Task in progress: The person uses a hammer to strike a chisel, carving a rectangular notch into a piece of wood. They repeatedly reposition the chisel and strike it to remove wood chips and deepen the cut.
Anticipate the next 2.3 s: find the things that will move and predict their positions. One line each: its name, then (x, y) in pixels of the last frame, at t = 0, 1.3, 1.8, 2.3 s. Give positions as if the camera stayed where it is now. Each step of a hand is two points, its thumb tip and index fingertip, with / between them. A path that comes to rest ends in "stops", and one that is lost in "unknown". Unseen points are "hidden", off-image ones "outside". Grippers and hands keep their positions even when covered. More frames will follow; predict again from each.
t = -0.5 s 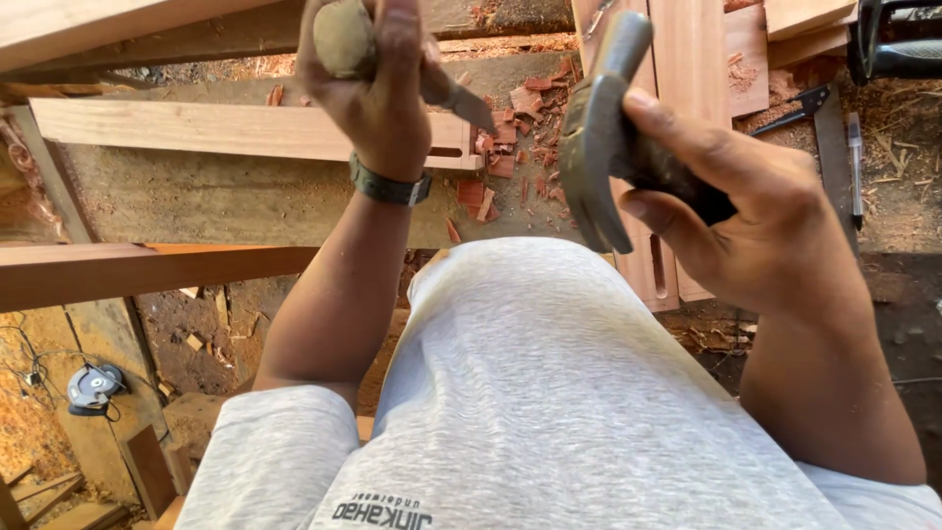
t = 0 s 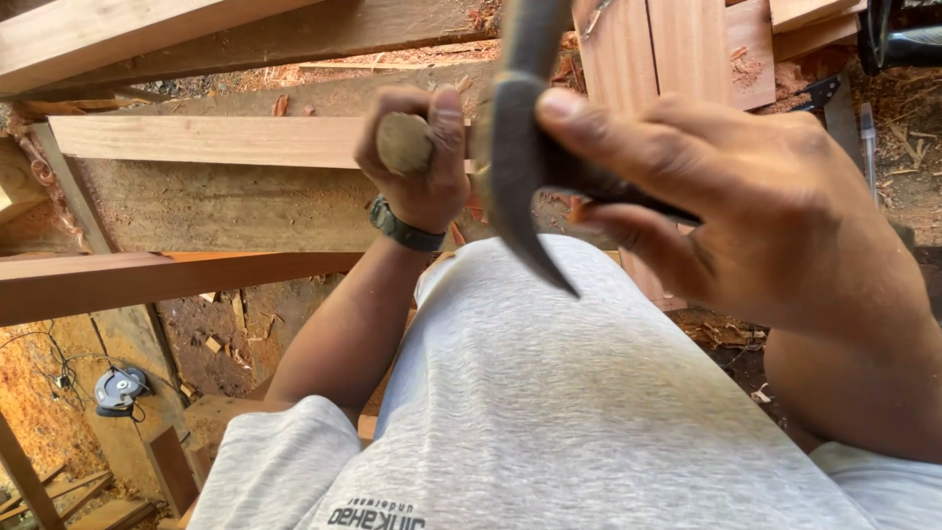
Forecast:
metal claw hammer: (533, 150) (598, 149) (399, 167) (376, 157)
wood-handled chisel: (406, 143) (416, 91) hidden hidden
left hand: (438, 102)/(437, 116) (476, 58)/(463, 76) (447, 115)/(407, 110) (457, 132)/(413, 113)
right hand: (585, 224)/(565, 101) (613, 199)/(630, 89) (491, 219)/(457, 89) (469, 203)/(409, 92)

